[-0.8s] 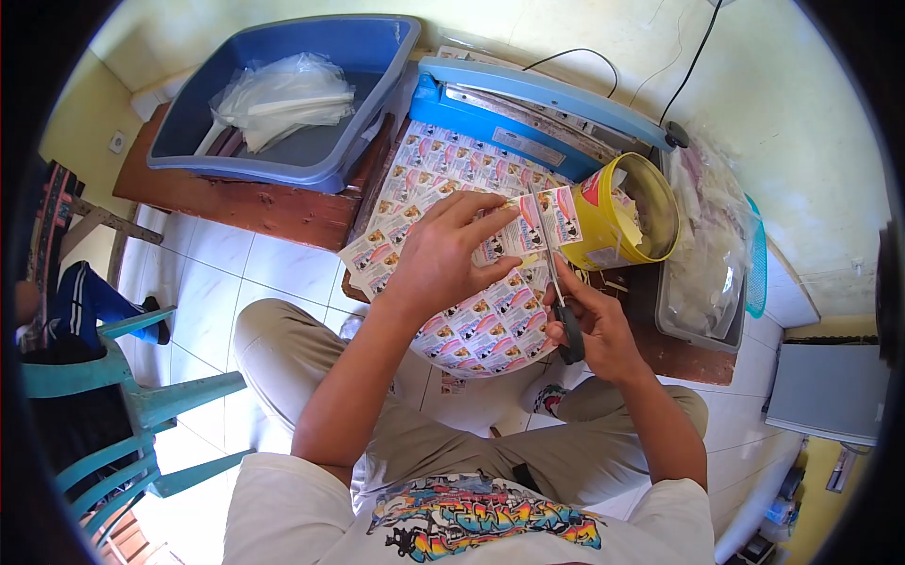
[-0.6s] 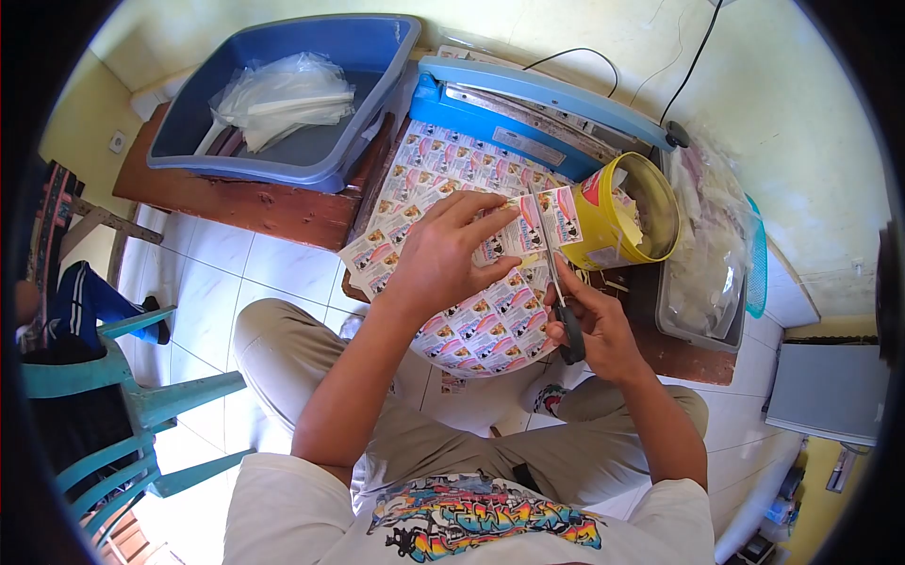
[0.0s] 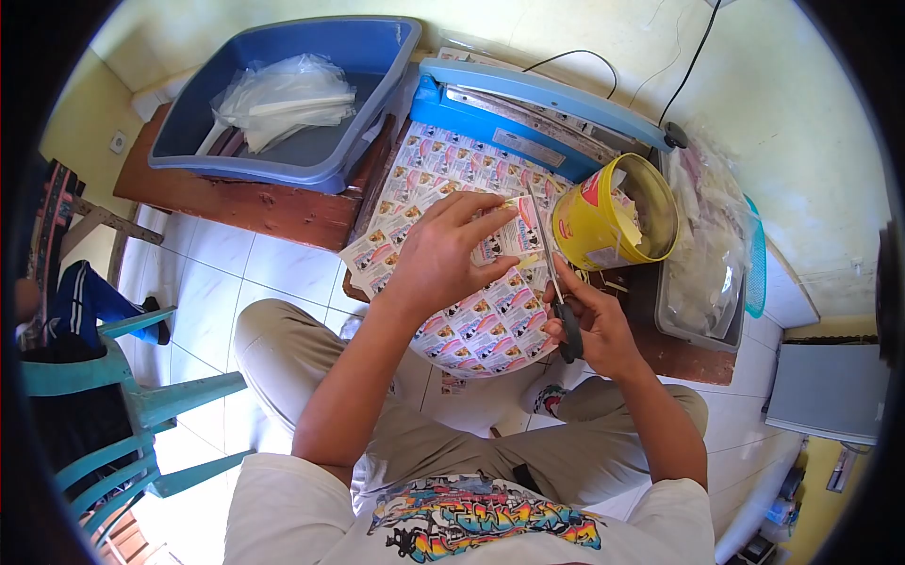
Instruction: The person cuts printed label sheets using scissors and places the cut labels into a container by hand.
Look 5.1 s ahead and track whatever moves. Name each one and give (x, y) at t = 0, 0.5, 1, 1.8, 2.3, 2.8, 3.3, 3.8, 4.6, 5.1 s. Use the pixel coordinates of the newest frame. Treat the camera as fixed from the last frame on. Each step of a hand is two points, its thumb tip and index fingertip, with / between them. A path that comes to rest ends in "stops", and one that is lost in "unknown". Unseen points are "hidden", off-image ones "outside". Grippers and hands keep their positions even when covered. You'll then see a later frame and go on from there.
black-handled scissors: (557, 292) (542, 285) (503, 269) (496, 265) (497, 277) (504, 286) stops
strip of printed labels: (433, 243) (426, 243) (403, 235) (402, 238) stops
small cut label piece: hidden hidden hidden hidden hidden (510, 233) (505, 233) (505, 234) (513, 236) (533, 240)
right hand: (544, 329)/(554, 256) (525, 314)/(539, 248) (515, 317)/(503, 257) (502, 312)/(496, 255) (503, 307)/(500, 256) (513, 249)/(520, 226) (517, 242)/(520, 232) (512, 237)/(518, 227) (530, 234)/(532, 207) (544, 240)/(544, 212)

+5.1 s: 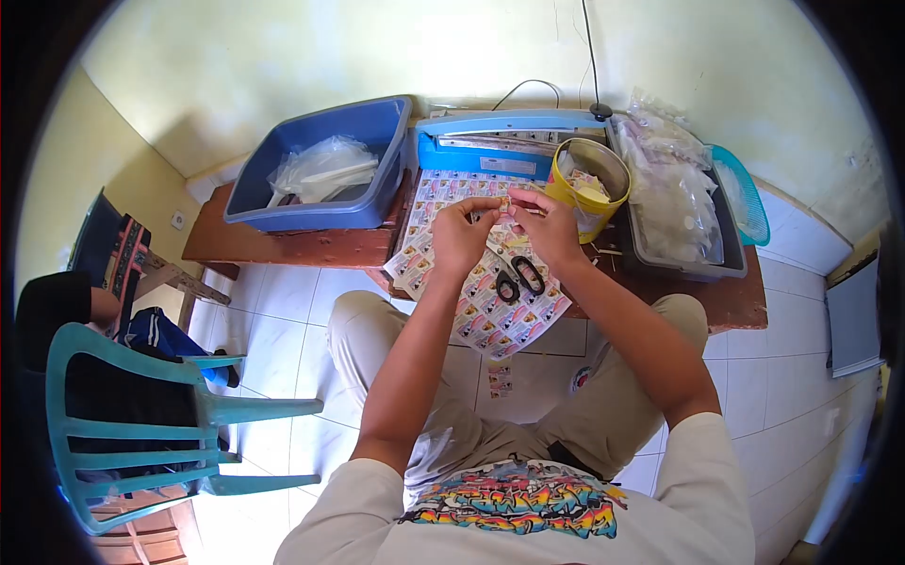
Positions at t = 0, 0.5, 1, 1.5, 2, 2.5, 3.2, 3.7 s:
black-handled scissors: (511, 268) (511, 268) (511, 268) (505, 271) (515, 242) stops
small cut label piece: (505, 210) (512, 225) (509, 228) (510, 205) (495, 180) (488, 179) (496, 181) (499, 183)
left hand: (496, 213)/(493, 205) (504, 228)/(501, 219) (505, 221)/(505, 213) (505, 205)/(507, 196) (492, 179)/(491, 174) (488, 181)/(483, 176) (498, 186)/(492, 181) (500, 189)/(494, 184)
right hand: (511, 207)/(509, 192) (519, 222)/(518, 209) (521, 256)/(522, 241) (508, 283)/(504, 247) (517, 269)/(517, 226) (506, 252)/(515, 210) stops

